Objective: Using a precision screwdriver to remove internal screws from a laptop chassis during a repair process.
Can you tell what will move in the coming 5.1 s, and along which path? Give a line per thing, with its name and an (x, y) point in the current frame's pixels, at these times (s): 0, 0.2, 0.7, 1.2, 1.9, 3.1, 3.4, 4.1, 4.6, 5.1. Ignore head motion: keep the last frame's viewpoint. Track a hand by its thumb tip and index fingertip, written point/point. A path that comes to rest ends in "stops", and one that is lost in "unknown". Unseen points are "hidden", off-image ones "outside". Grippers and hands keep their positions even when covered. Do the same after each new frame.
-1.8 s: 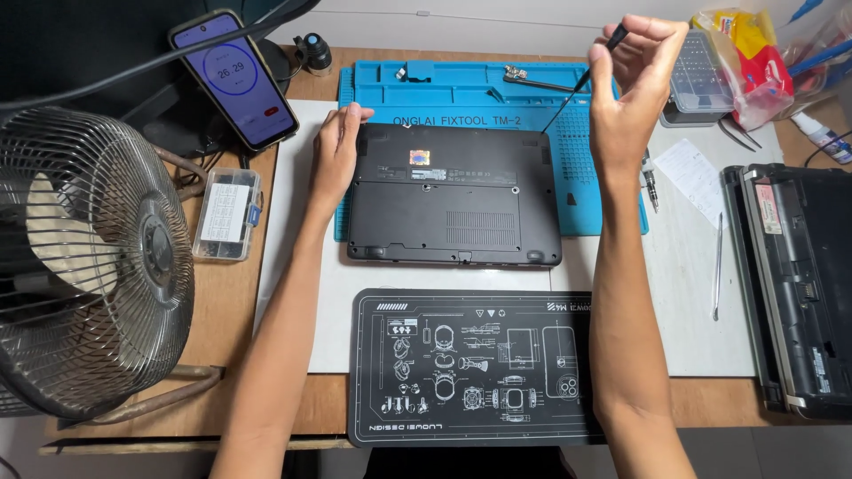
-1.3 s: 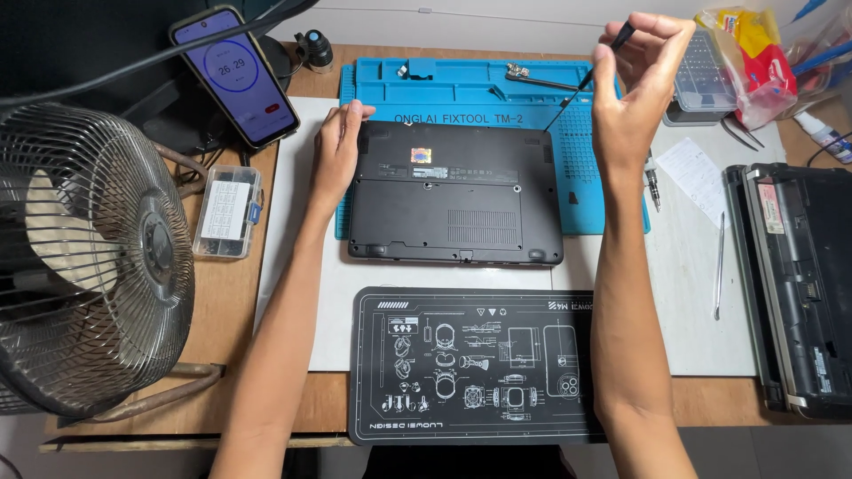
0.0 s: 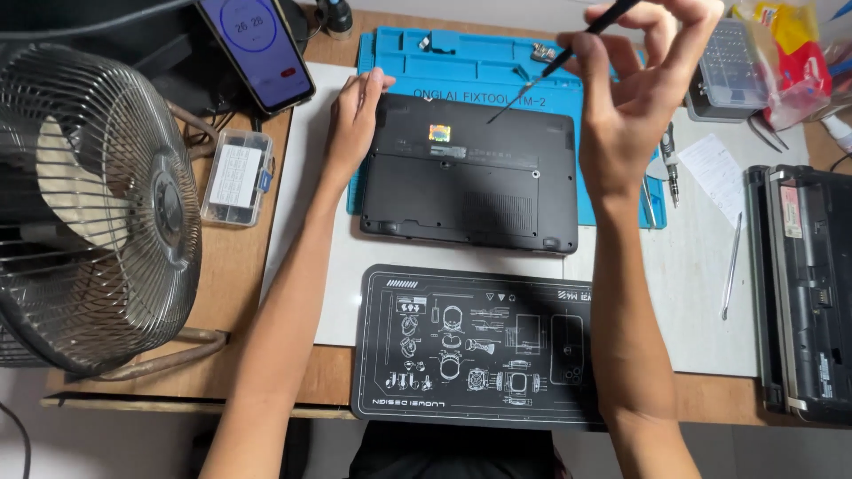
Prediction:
black precision screwdriver with blue cap: (562, 59) (434, 132) (359, 189) (355, 185) (356, 193) (356, 192) (355, 194) (363, 189) stops
right hand: (583, 26)/(645, 8) (447, 120)/(483, 82) (369, 189)/(375, 159) (362, 189)/(367, 157) (366, 195)/(370, 167) (352, 207)/(366, 186) (362, 196)/(363, 183) (375, 182)/(386, 163) stops

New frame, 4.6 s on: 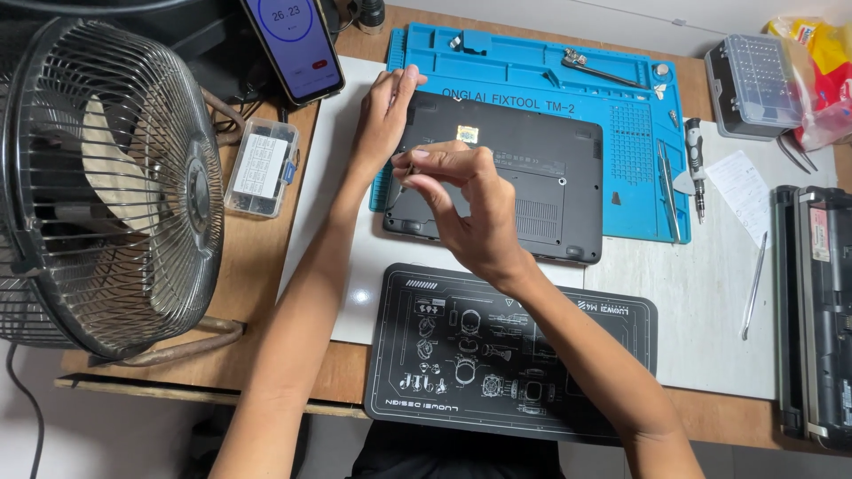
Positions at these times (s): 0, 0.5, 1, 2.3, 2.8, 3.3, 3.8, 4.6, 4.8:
black precision screwdriver with blue cap: (402, 188) (404, 186) (446, 160) (401, 187) (396, 183) (391, 184) (403, 172) (689, 117) (701, 151)
right hand: (414, 180)/(425, 164) (417, 177)/(426, 159) (460, 149)/(485, 129) (389, 192)/(415, 176) (380, 199)/(403, 167) (379, 201)/(396, 167) (410, 174)/(419, 146) (729, 92)/(797, 84) (728, 133)/(786, 125)

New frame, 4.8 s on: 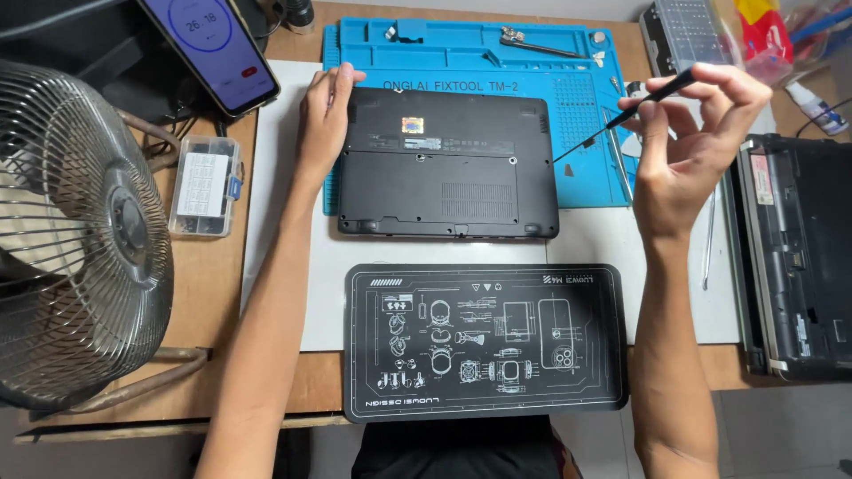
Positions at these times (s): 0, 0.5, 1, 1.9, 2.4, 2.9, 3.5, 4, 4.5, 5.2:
black precision screwdriver with blue cap: (626, 116) (613, 118) (602, 104) (603, 102) (604, 104) (566, 115) (504, 164) (473, 194) (481, 192) (484, 207)
right hand: (649, 95)/(698, 80) (634, 103)/(673, 85) (609, 74)/(659, 55) (618, 85)/(661, 53) (616, 89)/(659, 53) (572, 102)/(584, 79) (513, 156)/(518, 137) (474, 201)/(481, 179) (483, 188)/(493, 173) (492, 218)/(483, 204)

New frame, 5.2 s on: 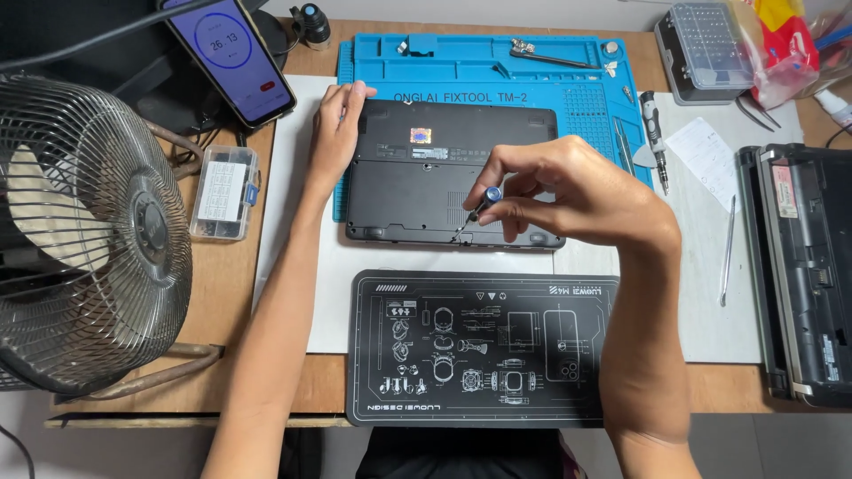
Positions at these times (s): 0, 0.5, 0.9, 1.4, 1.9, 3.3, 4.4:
black precision screwdriver with blue cap: (475, 214) (474, 196) (441, 199) (479, 196) (476, 199) (477, 210) (465, 215)
right hand: (482, 225)/(475, 211) (473, 210)/(486, 190) (438, 205)/(459, 189) (484, 198)/(505, 172) (474, 200)/(498, 179) (471, 222)/(499, 196) (475, 216)/(454, 207)

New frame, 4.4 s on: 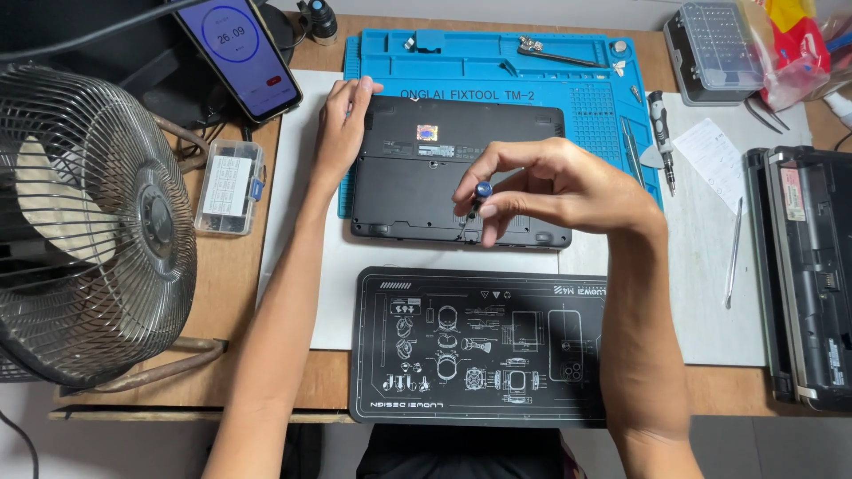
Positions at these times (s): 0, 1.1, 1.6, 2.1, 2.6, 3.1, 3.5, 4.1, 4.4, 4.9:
black precision screwdriver with blue cap: (474, 212) (482, 208) (481, 204) (471, 203) (475, 195) (466, 151) (367, 118) (424, 104) (432, 103) (436, 104)
right hand: (484, 213)/(463, 203) (486, 222)/(478, 209) (485, 211)/(475, 190) (477, 208)/(463, 188) (487, 192)/(484, 171) (487, 138)/(496, 114) (379, 105)/(394, 77) (434, 78)/(452, 51) (439, 79)/(457, 52) (440, 84)/(454, 55)

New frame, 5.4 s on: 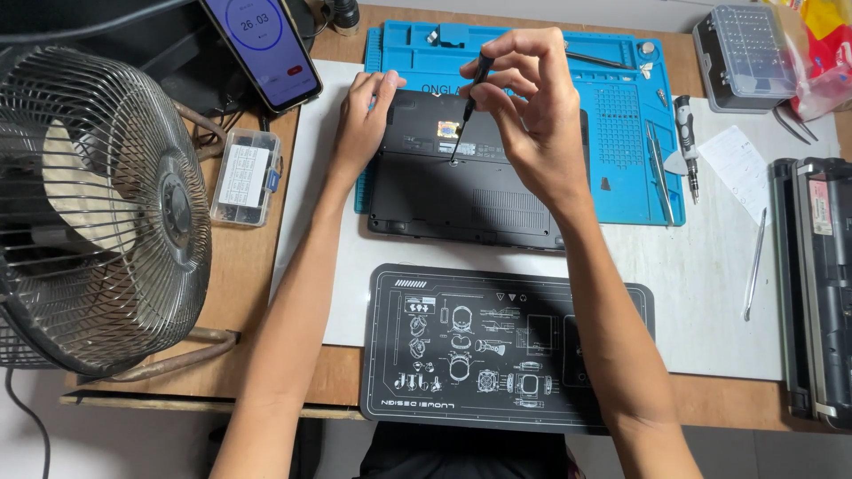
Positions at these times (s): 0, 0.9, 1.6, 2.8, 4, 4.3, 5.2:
black precision screwdriver with blue cap: (470, 106) (479, 116) (477, 116) (469, 106) (375, 90) (378, 92) (371, 103)
left hand: (390, 75)/(408, 86) (390, 77)/(408, 86) (390, 76)/(408, 87) (389, 77)/(407, 86) (384, 73)/(389, 98) (379, 90)/(404, 68) (385, 134)/(388, 137)
right hand: (475, 86)/(493, 56) (474, 96)/(515, 74) (468, 100)/(504, 75) (460, 109)/(486, 66) (367, 87)/(388, 50) (366, 94)/(381, 53) (351, 104)/(358, 64)

